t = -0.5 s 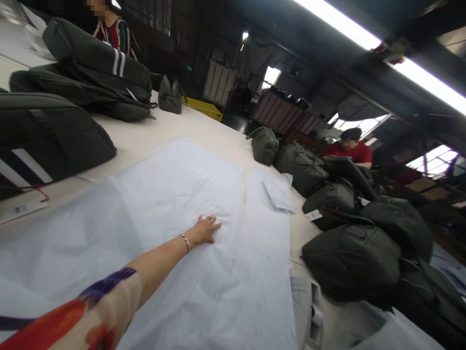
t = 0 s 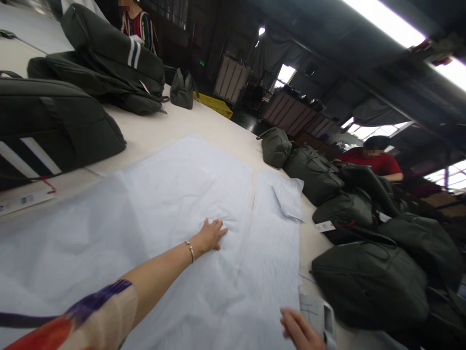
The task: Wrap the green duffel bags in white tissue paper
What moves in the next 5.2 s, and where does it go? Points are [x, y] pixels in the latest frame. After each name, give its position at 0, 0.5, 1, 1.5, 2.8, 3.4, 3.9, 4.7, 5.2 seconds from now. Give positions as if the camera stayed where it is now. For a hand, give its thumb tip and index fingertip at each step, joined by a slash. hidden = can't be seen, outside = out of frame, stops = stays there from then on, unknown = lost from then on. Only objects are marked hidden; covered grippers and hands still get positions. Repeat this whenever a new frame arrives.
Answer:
white tissue paper sheet: [149, 248] [149, 248] [149, 248] [149, 248] [134, 290] [124, 292] [111, 315] [111, 315] outside
left hand: [218, 250]/[228, 232] [220, 253]/[228, 231] [218, 253]/[228, 231] [217, 243]/[226, 229] [207, 268]/[215, 251] [208, 276]/[216, 250] [206, 265]/[218, 250] [201, 230]/[204, 220] [19, 319]/[68, 266]

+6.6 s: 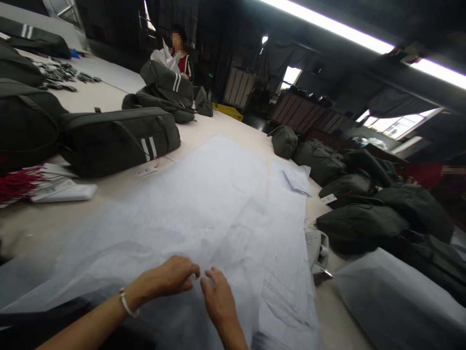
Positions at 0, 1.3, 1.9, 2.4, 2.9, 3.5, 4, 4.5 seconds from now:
white tissue paper sheet: [178, 238] [180, 223] [188, 218] [187, 218] [162, 239] [167, 246] [186, 241] [190, 239]
right hand: [205, 278]/[208, 268] [237, 196]/[244, 190] [239, 192]/[245, 186] [230, 224]/[232, 210] [211, 271]/[216, 250] [196, 302]/[203, 271] [256, 293]/[259, 273] [327, 260]/[327, 266]

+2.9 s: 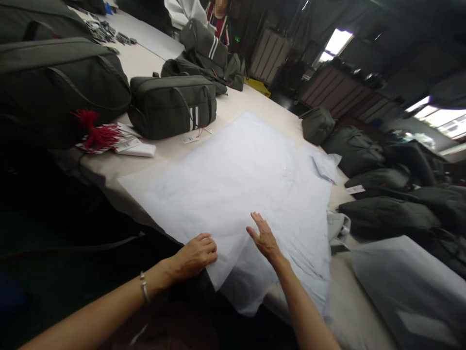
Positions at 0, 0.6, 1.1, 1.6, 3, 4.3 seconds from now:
white tissue paper sheet: [215, 194] [214, 202] [226, 201] [227, 197] stops
left hand: [210, 256]/[213, 261] [231, 258]/[241, 238] [221, 248]/[236, 229] [227, 251]/[235, 228] [222, 257]/[237, 228] [226, 253]/[238, 229]
right hand: [251, 225]/[253, 212] [236, 244]/[241, 225] [286, 247]/[288, 235] [349, 237]/[348, 242] [265, 203]/[271, 203] unknown

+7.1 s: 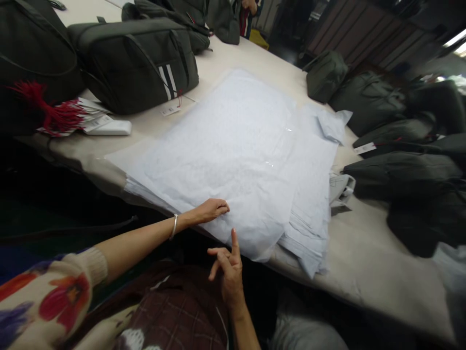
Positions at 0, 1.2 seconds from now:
left hand: [228, 209]/[229, 212] [216, 235]/[226, 236]
right hand: [222, 250]/[235, 232] [275, 263]/[278, 246]

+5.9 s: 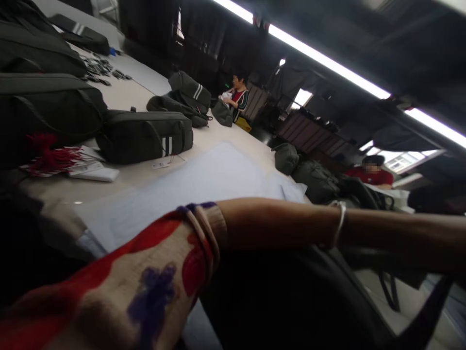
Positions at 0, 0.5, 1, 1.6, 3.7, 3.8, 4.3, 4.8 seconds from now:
green duffel bag with white stripes: hidden [230, 216] [234, 190] [234, 173] [229, 189] [223, 182] [221, 176] [222, 175]

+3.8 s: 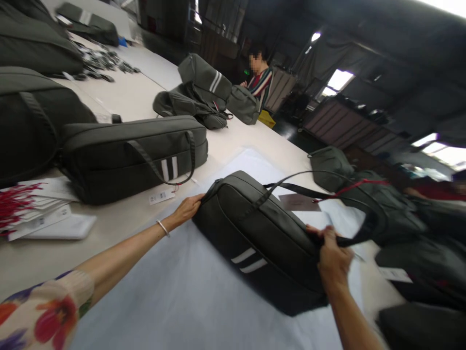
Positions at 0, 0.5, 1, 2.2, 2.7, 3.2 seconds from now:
green duffel bag with white stripes: [261, 243] [256, 229] [266, 252] [285, 277] [276, 259] [260, 241]
left hand: [200, 203]/[210, 197] [208, 203]/[214, 200] [268, 187]/[275, 163] [264, 221]/[279, 209] [333, 243]/[337, 232] [240, 263]/[258, 267]
right hand: [325, 223]/[319, 234] [337, 226]/[325, 237] [357, 227]/[358, 209] [424, 251]/[403, 238] [420, 235]/[394, 224] [285, 223]/[287, 225]

